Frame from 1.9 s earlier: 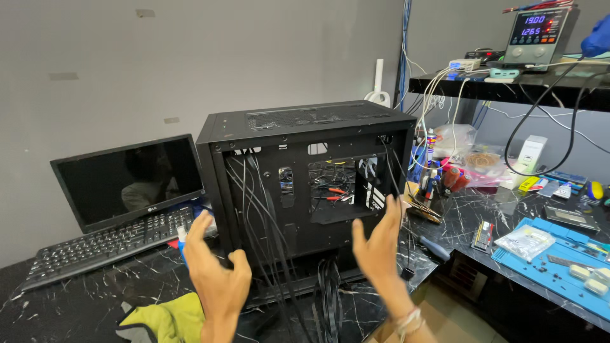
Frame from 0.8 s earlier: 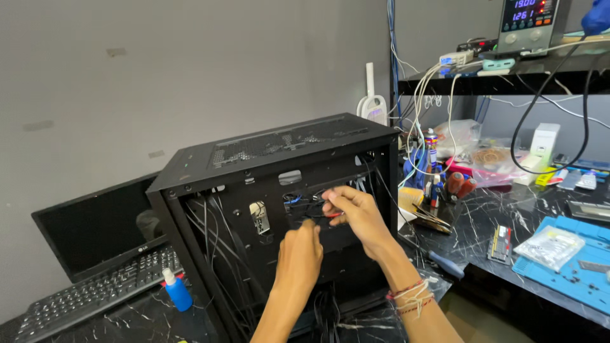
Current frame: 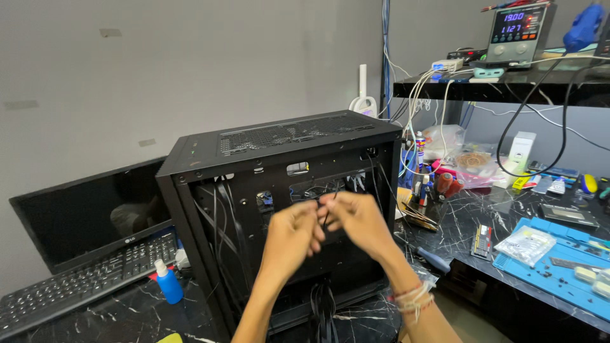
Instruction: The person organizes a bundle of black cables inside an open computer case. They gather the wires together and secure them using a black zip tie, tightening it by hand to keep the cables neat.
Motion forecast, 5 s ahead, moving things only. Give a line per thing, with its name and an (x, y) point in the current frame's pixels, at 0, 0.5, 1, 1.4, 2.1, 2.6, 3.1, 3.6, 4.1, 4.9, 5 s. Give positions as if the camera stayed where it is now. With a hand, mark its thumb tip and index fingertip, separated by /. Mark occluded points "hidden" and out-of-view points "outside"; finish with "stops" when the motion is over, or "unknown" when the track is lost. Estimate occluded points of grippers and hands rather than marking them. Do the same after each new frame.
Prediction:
thin black cable with connector: (322, 208) (321, 197) (322, 214) (314, 193) (303, 179) (306, 181) (310, 180) (318, 194) (324, 206) (324, 245) (327, 253)
left hand: (314, 216)/(319, 208) (316, 198)/(324, 202) (311, 220)/(314, 227) (326, 240)/(333, 246) (292, 176)/(294, 170) (302, 175)/(296, 173) (298, 174)/(294, 177) (300, 194)/(301, 195) (315, 212)/(313, 211) (317, 227)/(329, 241) (321, 233)/(338, 244)
right hand: (327, 203)/(318, 202) (327, 217)/(321, 191) (334, 211)/(336, 207) (312, 183)/(310, 176) (308, 183)/(305, 168) (330, 180)/(315, 168) (349, 183)/(335, 182) (343, 182)/(339, 190) (333, 196)/(328, 200) outside (369, 337)/outside

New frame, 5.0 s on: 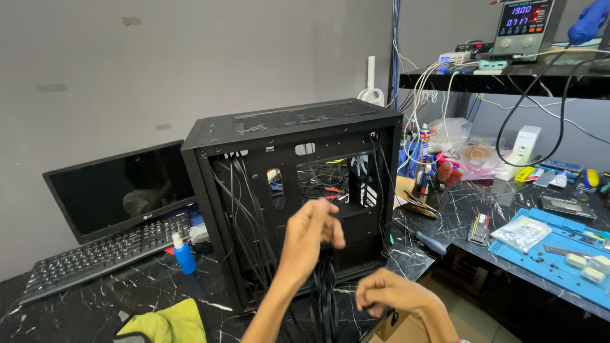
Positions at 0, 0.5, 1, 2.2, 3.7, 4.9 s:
thin black cable with connector: (329, 224) (317, 236) (332, 244) (375, 213) (369, 298) (358, 250)
thin black cable with connector: (384, 181) (384, 181) (384, 181) (407, 230) (413, 288) (410, 269)
left hand: (324, 203)/(339, 214) (353, 252)/(350, 262) (329, 238)/(327, 230) (385, 217)/(382, 211) (391, 327)/(396, 329) (381, 265)/(376, 257)
right hand: (365, 301)/(363, 311) (361, 249)/(352, 247) (366, 265)/(365, 256) (410, 231)/(410, 252) (410, 294)/(406, 293) (394, 280)/(391, 278)

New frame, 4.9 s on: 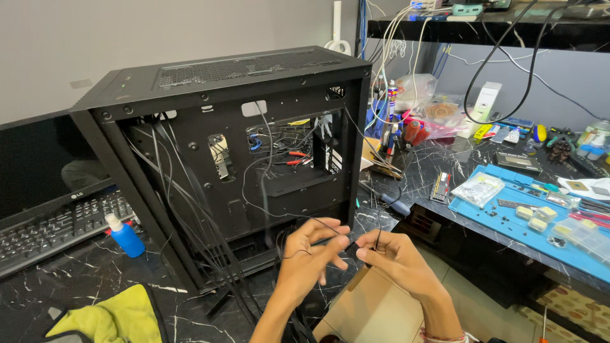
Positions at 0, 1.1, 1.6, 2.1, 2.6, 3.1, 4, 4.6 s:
thin black cable with connector: (319, 224) (309, 241) (307, 248) (300, 254) (298, 254) (299, 255) (300, 237) (303, 237)
thin black cable with connector: (376, 240) (342, 250) (346, 243) (345, 248) (346, 242) stops
left hand: (345, 239)/(340, 229) (317, 256)/(327, 256) (324, 257)/(335, 248) (333, 259)/(337, 252) (330, 256)/(336, 252) (328, 257)/(340, 252) (323, 244)/(321, 240) (326, 245)/(323, 241)
right hand: (358, 251)/(355, 249) (334, 261)/(338, 261) (347, 247)/(346, 231) (349, 247)/(358, 248) (351, 248)/(353, 241) (352, 252)/(353, 240) (347, 248)/(349, 241) (347, 249)/(346, 240)

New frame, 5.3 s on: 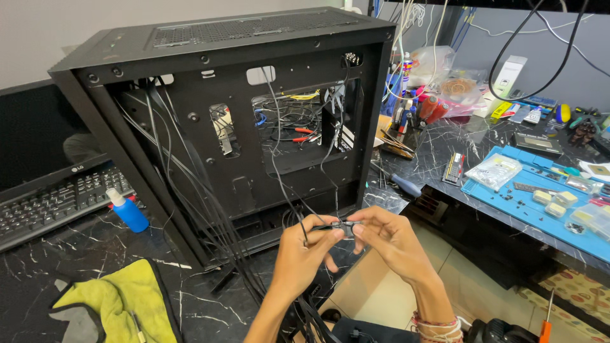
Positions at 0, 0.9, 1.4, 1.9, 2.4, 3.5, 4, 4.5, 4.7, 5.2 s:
thin black cable with connector: (315, 218) (321, 194) (312, 194) (317, 208) (317, 227) (313, 229) (314, 238) (319, 242) (324, 243) (328, 239)
thin black cable with connector: (353, 227) (346, 214) (333, 232) (336, 216) (336, 212) (340, 230) (354, 252) (374, 245) (369, 242) (354, 228)
left hand: (341, 231)/(338, 230) (304, 205)/(313, 207) (297, 177)/(296, 169) (334, 240)/(331, 232) (333, 235)/(333, 227) (313, 239)/(319, 222) (316, 251)/(329, 234) (318, 252)/(332, 237) (325, 255)/(334, 237) (335, 250)/(335, 233)
right hand: (354, 229)/(347, 223) (351, 217)/(343, 205) (331, 230)/(329, 229) (340, 210)/(336, 206) (342, 214)/(326, 205) (342, 238)/(343, 230) (354, 253)/(340, 248) (371, 247)/(370, 246) (367, 241)/(365, 241) (353, 234)/(357, 223)

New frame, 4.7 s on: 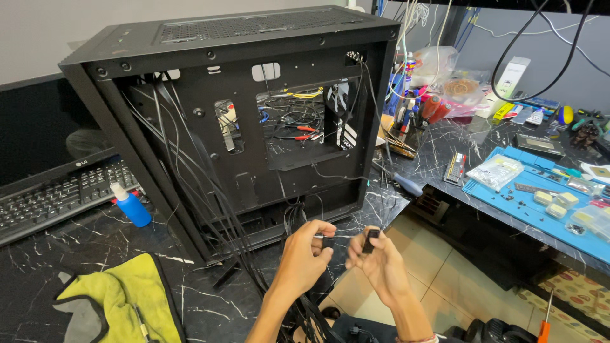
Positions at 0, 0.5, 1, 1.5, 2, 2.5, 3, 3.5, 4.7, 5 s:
thin black cable with connector: (326, 240) (330, 236) (333, 236) (335, 235) (329, 231) (336, 238) (344, 238) (334, 227) stops
thin black cable with connector: (371, 239) (356, 225) (358, 225) (359, 223) (356, 221) (357, 221) stops
left hand: (327, 251)/(336, 234) (337, 246)/(338, 230) (336, 244)/(339, 229) (337, 242)/(341, 223) (330, 243)/(341, 224) (345, 250)/(340, 228) (348, 246)/(347, 218) (339, 234)/(340, 223) (341, 237)/(345, 222) (338, 236)/(336, 215)
right hand: (368, 238)/(367, 238) (354, 231)/(359, 220) (356, 231)/(357, 220) (358, 229)/(365, 220) (354, 226)/(365, 216) (355, 226)/(365, 219) (362, 223)/(372, 217) (359, 229)/(369, 218) (358, 231)/(362, 219) (360, 228)/(363, 221)

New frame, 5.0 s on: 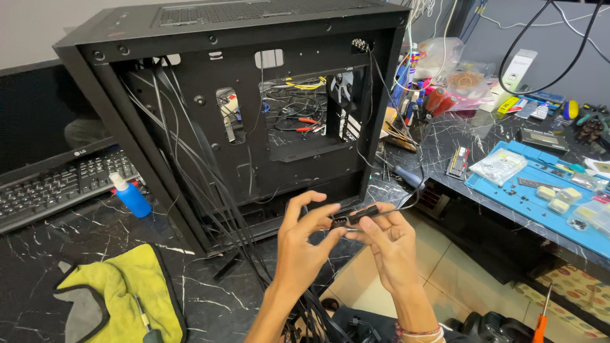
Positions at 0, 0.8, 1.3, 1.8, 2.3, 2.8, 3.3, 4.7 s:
thin black cable with connector: (337, 221) (341, 218) (344, 220) (342, 224) (325, 222) (326, 228) (322, 243) (332, 236)
thin black cable with connector: (364, 213) (365, 215) (367, 214) (363, 215) (347, 227) (338, 237) (331, 245) (355, 234)
left hand: (340, 228)/(339, 207) (338, 225)/(336, 223) (339, 229)/(342, 231) (353, 239)/(345, 237) (328, 228)/(334, 218) (329, 233)/(341, 213) (322, 245)/(332, 222) (347, 245)/(349, 243)
right hand: (363, 220)/(365, 213) (362, 220)/(367, 216) (362, 220)/(371, 223) (358, 221)/(369, 222) (345, 240)/(335, 227) (326, 264)/(337, 237) (313, 282)/(338, 259) (348, 240)/(352, 238)

